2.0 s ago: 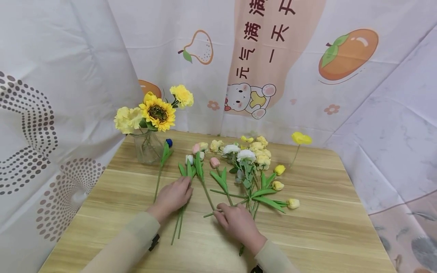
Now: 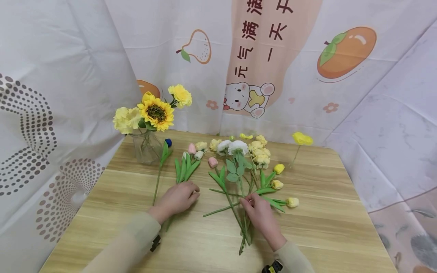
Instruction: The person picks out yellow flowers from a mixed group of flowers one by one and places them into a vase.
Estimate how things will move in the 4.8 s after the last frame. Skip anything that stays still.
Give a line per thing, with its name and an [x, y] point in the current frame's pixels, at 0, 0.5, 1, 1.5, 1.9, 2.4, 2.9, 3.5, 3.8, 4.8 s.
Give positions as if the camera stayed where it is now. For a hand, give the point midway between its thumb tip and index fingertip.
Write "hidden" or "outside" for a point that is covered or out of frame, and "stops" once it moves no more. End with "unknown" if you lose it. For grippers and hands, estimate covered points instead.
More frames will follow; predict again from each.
pale yellow tulip: [261, 192] [261, 192] [261, 192] [260, 194] [271, 191] [294, 189] [301, 199] [257, 193] stops
white rose spray with leaves: [237, 168] [216, 178] [209, 178] [202, 178] [199, 175] [196, 173] [195, 172] [196, 171] [195, 175] [195, 175]
left hand: [201, 195] [210, 198] [220, 202] [209, 204] [203, 201] [196, 198] [192, 194] [205, 189] [213, 195] [230, 203]
right hand: [246, 203] [230, 207] [238, 205] [246, 205] [261, 196] [282, 193] [287, 192] [241, 199] [245, 203] [301, 211]

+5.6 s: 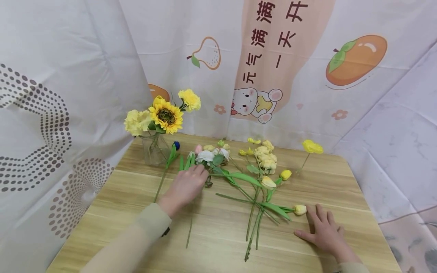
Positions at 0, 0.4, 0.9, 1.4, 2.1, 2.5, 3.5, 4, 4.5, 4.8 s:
pale yellow tulip: [239, 177] [221, 160] [194, 141] [147, 121] [150, 128] stops
pale yellow tulip: [270, 206] [270, 206] [270, 206] [270, 206] [270, 206] [270, 206] [269, 205] [269, 204] [259, 187] [245, 180]
left hand: [206, 177] [184, 152] [168, 137] [150, 132] [148, 139] [175, 156] [251, 206] [251, 203] [232, 181] [221, 174]

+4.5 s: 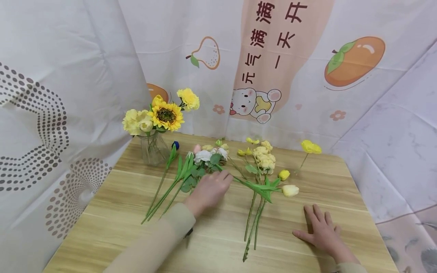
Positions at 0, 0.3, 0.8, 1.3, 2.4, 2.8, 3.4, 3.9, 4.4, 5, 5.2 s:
pale yellow tulip: [258, 187] [244, 180] [251, 182] [211, 149] [153, 123] [141, 130] stops
yellow poppy branch: [262, 193] [262, 193] [262, 193] [262, 193] [262, 193] [262, 193] [262, 193] [263, 191] [251, 191] [242, 198] [241, 199]
left hand: [231, 181] [220, 174] [223, 170] [188, 144] [150, 133] [147, 142] [199, 178] [208, 203] [207, 193] [221, 204] [232, 208]
right hand: [306, 221] [306, 220] [306, 221] [306, 221] [306, 220] [302, 220] [272, 208] [267, 208] [249, 203] [248, 208] [265, 208]

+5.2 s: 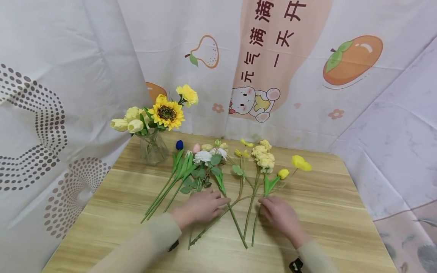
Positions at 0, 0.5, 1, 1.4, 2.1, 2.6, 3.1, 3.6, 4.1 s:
yellow poppy branch: [241, 197] [241, 197] [241, 197] [241, 197] [241, 197] [240, 198] [242, 195] [252, 182] [244, 158]
pink tulip: [223, 188] [221, 186] [219, 185] [217, 185] [205, 183] stops
left hand: [231, 207] [232, 210] [228, 207] [222, 209] [202, 204] [230, 213] [229, 204] [233, 189] [210, 163]
right hand: [265, 206] [308, 215] stops

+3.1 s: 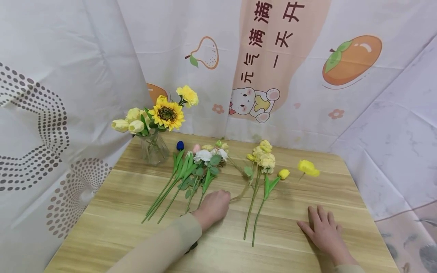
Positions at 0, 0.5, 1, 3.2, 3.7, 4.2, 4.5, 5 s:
yellow poppy branch: [242, 195] [252, 182] [244, 158] [168, 139] [176, 132] [177, 112] [183, 114] [182, 121]
left hand: [229, 204] [233, 189] [210, 163] [155, 133] [158, 129] [152, 122] [160, 121] [162, 127]

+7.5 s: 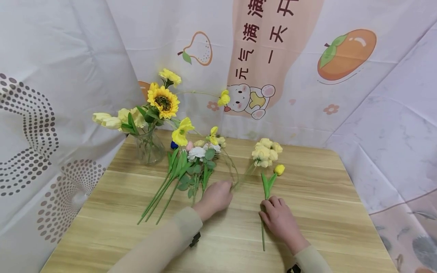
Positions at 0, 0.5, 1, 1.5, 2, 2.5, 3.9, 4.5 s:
pale yellow rose spray: [251, 168] [248, 148] [246, 135] [250, 128] [255, 136] [255, 163] [189, 116] [166, 93]
bright yellow tulip: [267, 190] [269, 191] [270, 192] [256, 193] [243, 191] stops
left hand: [234, 192] [233, 178] [228, 167] [227, 162] [224, 166] [206, 168] [153, 124] [148, 121]
right hand: [266, 211] [270, 211] [277, 211] [253, 213] [245, 211] [282, 210] [299, 214] unknown

